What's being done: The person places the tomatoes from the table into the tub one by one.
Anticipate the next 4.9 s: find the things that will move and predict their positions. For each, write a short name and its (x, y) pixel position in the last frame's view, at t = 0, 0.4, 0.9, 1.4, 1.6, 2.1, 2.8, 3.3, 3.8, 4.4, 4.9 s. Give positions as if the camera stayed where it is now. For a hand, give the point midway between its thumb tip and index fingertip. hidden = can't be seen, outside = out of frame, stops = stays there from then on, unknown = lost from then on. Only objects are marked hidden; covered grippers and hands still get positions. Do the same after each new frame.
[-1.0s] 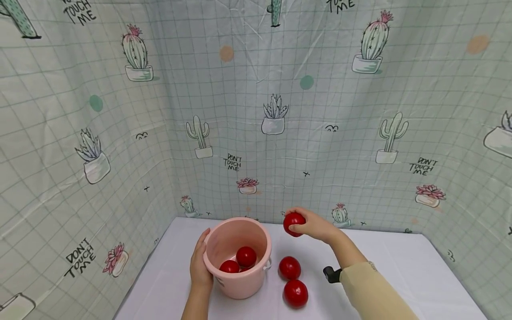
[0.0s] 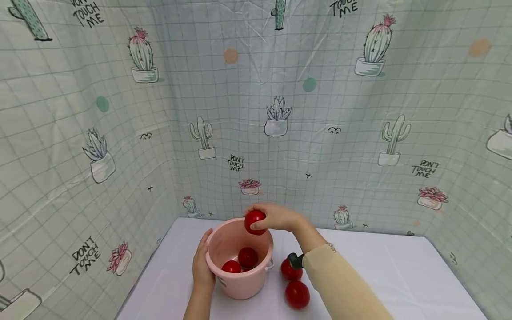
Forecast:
red tomato: (256, 222) (244, 227) (234, 235) (230, 242) (230, 248) (227, 265) stops
right hand: (249, 221) (238, 225) (228, 234) (223, 243) (223, 250) (228, 254) (252, 232) (290, 237) (290, 251) (288, 262) (288, 263)

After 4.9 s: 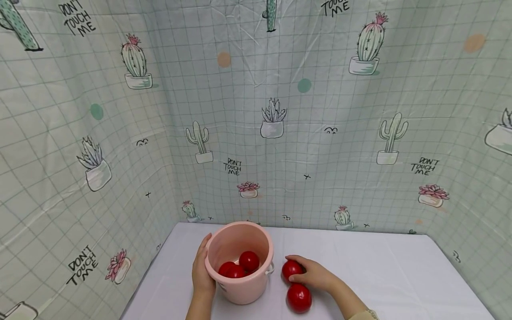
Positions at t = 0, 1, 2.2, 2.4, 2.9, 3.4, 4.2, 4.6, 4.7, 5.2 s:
red tomato: (293, 272) (295, 266) (293, 239) (292, 235) (290, 229) (283, 223) (256, 222) (243, 229) (241, 230) (233, 240)
right hand: (288, 265) (291, 259) (291, 233) (290, 229) (288, 223) (281, 216) (255, 217) (240, 224) (237, 227) (230, 237)

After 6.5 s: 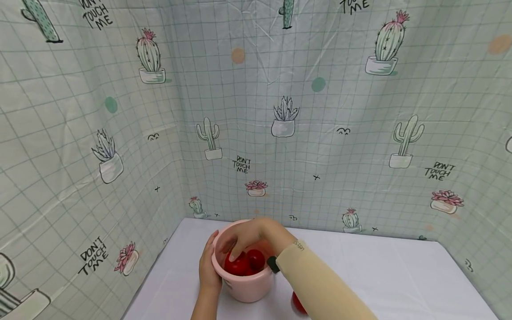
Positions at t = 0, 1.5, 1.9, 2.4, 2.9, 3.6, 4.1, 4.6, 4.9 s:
red tomato: (298, 303) (298, 303) (298, 303) (298, 303) (306, 300) (307, 299) (308, 293) (311, 275) (311, 265)
right hand: (227, 255) (287, 234) (294, 257) (292, 274) (292, 282) (294, 291) (295, 283) (300, 266) (300, 256)

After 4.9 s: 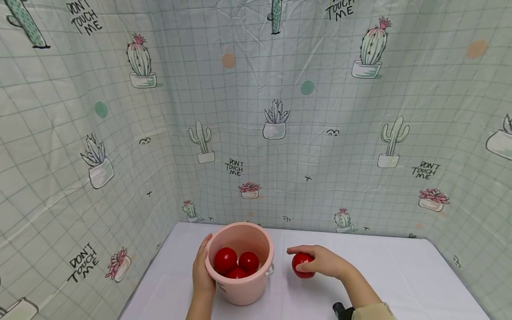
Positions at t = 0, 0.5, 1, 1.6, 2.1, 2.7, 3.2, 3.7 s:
red tomato: (303, 265) (301, 243) (291, 231) (274, 230) (258, 233) (243, 242) (235, 247) (254, 263)
right hand: (293, 257) (291, 237) (280, 226) (263, 226) (248, 231) (232, 240) (222, 245) (222, 243)

